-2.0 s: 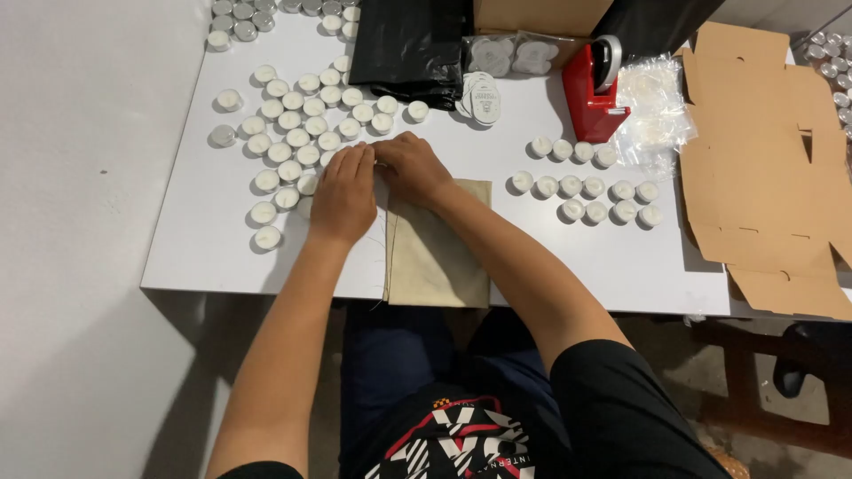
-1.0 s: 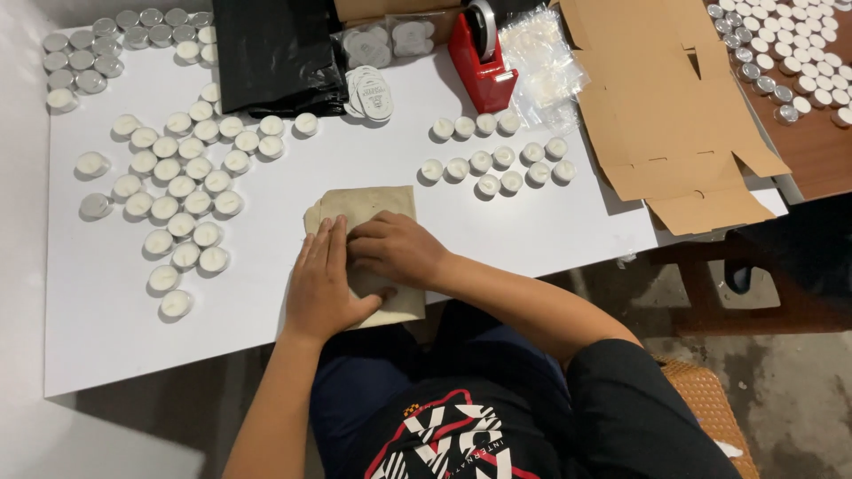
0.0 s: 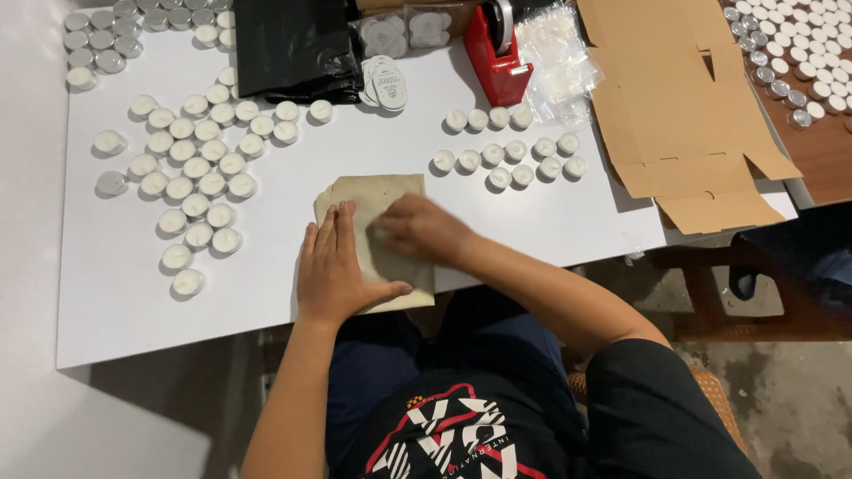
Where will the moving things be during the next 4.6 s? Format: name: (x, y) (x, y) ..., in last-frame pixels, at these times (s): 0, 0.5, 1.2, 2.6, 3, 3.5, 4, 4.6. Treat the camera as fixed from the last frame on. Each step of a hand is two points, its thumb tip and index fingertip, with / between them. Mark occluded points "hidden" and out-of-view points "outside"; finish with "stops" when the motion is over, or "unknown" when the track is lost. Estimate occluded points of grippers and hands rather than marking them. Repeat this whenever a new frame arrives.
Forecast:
white tealight candle: hidden hidden hidden hidden (375, 247) (371, 267) (373, 249) (373, 262)
left hand: (412, 293)/(346, 205) (402, 289)/(345, 203) (413, 294)/(347, 206) (278, 253)/(273, 242) (404, 278)/(376, 222) (375, 291)/(345, 219) (386, 294)/(344, 218) (383, 289)/(345, 218)
right hand: (382, 243)/(373, 225) (369, 265)/(359, 250) (448, 213)/(443, 203) (407, 266)/(401, 234) (409, 257)/(402, 228) (377, 277)/(360, 260) (373, 262)/(360, 243) (374, 272)/(360, 256)

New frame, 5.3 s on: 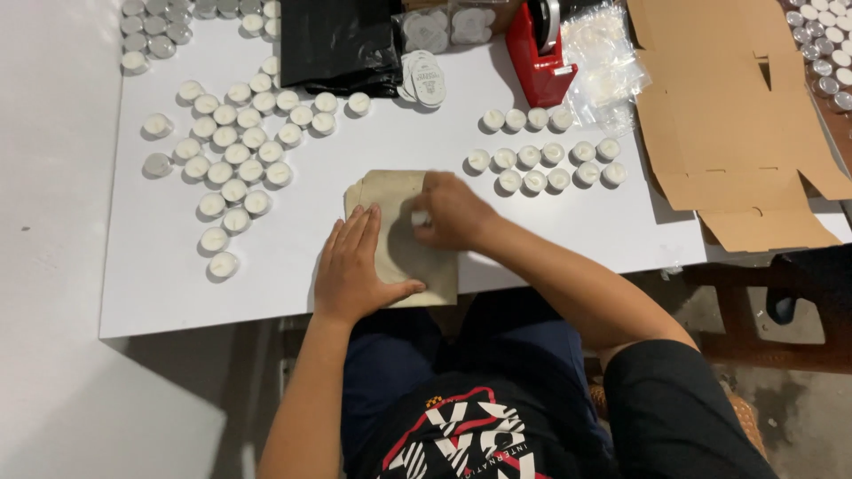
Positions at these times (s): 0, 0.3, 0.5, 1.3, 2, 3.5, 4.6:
white tealight candle: (421, 217) (413, 233) (419, 207) (481, 188) (488, 184) stops
white tealight candle: (277, 174) (277, 174) (277, 174) (277, 174) (277, 174) (277, 174) (333, 182)
white tealight candle: (257, 202) (257, 202) (257, 202) (257, 202) (257, 202) (263, 207) (313, 212)
white tealight candle: (220, 173) (220, 173) (220, 173) (220, 173) (220, 173) (222, 176) (273, 184)
white tealight candle: (250, 170) (250, 170) (250, 170) (250, 170) (250, 170) (250, 175) (306, 180)
left hand: (422, 291)/(378, 211) (410, 291)/(379, 210) (420, 288)/(378, 210) (428, 289)/(378, 212) (427, 291)/(378, 214) (308, 229)/(257, 182) (321, 223)/(303, 195)
right hand: (417, 230)/(414, 214) (412, 245)/(396, 217) (418, 218)/(407, 187) (483, 196)/(484, 188) (418, 262)/(406, 224) (403, 268)/(396, 217) (340, 201)/(331, 162)

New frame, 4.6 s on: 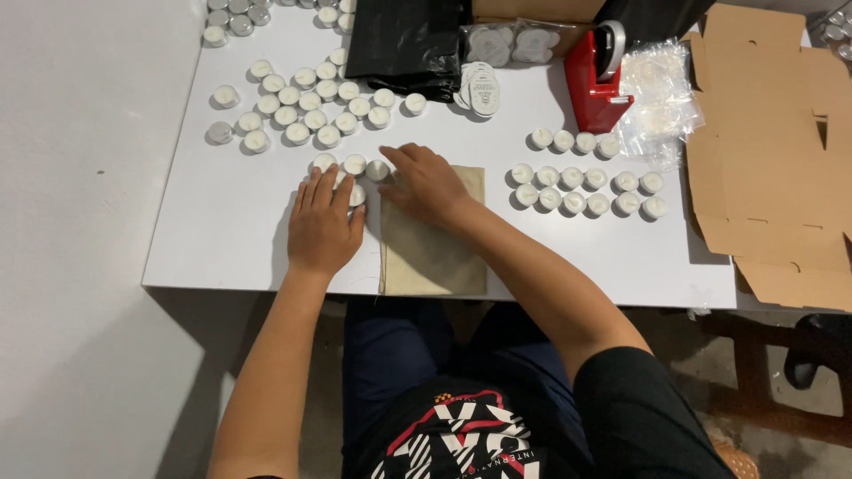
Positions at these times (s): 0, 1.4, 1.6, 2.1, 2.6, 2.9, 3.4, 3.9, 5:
white tealight candle: (378, 170) (454, 212) (450, 223) (434, 248) (437, 245) (434, 251) (454, 222) (459, 208) (450, 222)
left hand: (362, 208)/(349, 179) (439, 275)/(428, 252) (439, 277)/(423, 257) (432, 279)/(415, 270) (431, 280)/(416, 274) (431, 281)/(415, 273) (435, 280)/(416, 273) (435, 279)/(416, 273) (437, 285)/(419, 219)
right hand: (383, 190)/(380, 151) (451, 226)/(447, 202) (448, 237)/(444, 212) (433, 262)/(427, 239) (433, 258)/(425, 235) (431, 262)/(424, 241) (452, 237)/(446, 213) (458, 222)/(453, 199) (449, 235)/(442, 212)

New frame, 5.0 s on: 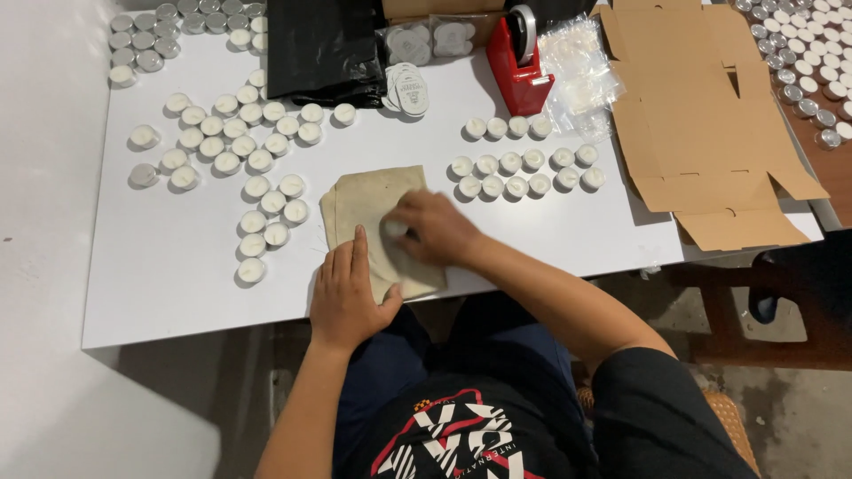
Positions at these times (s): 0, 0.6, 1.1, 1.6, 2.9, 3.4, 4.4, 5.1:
white tealight candle: (395, 228) (401, 212) (389, 245) (383, 264) (394, 228) (397, 208) (384, 251) (388, 246)
right hand: (398, 240)/(386, 218) (399, 224)/(393, 203) (390, 255)/(376, 235) (387, 275)/(373, 257) (397, 241)/(385, 219) (395, 220)/(389, 201) (387, 263)/(377, 240) (388, 257)/(390, 233)

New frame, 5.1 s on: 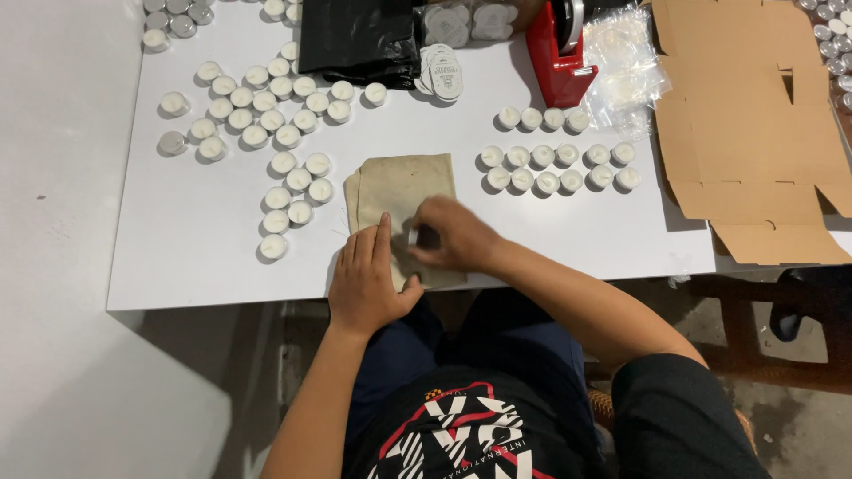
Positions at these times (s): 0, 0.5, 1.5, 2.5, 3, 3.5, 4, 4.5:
white tealight candle: (414, 236) (420, 220) (411, 244) (423, 255) (580, 208) stops
right hand: (412, 246)/(416, 222) (420, 233)/(420, 211) (405, 260)/(407, 235) (419, 270)/(411, 244) (566, 208)/(590, 196) (556, 212)/(597, 189) (424, 268)/(414, 229) (419, 277)/(409, 232)

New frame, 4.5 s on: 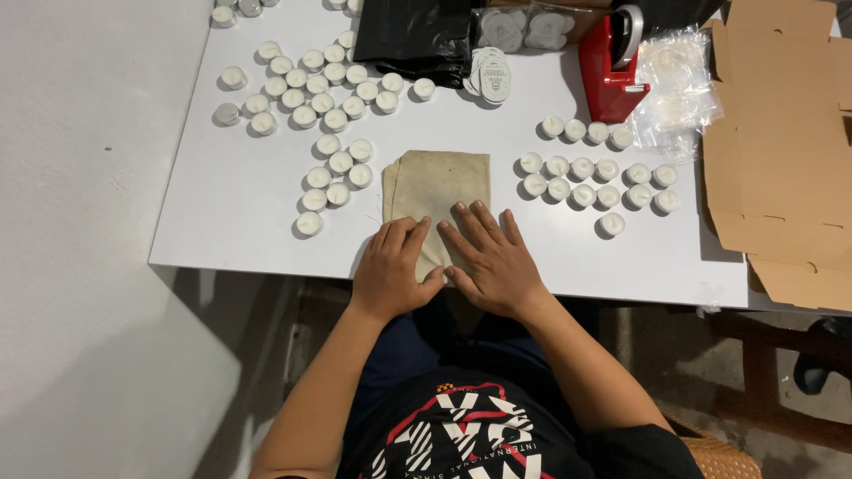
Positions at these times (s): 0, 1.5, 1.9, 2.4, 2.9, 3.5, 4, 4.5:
white tealight candle: (309, 224) (438, 214) (450, 197) (436, 210) (417, 247) (420, 240) (442, 197) (446, 189)
left hand: (440, 270)/(428, 221) (436, 263)/(415, 199) stops
right hand: (447, 269)/(441, 224) (432, 226)/(432, 205) (449, 209)/(445, 185) (434, 223)/(426, 199) (414, 257)/(405, 237) (418, 250)/(408, 229) (438, 210)/(435, 187) (445, 200)/(445, 177)

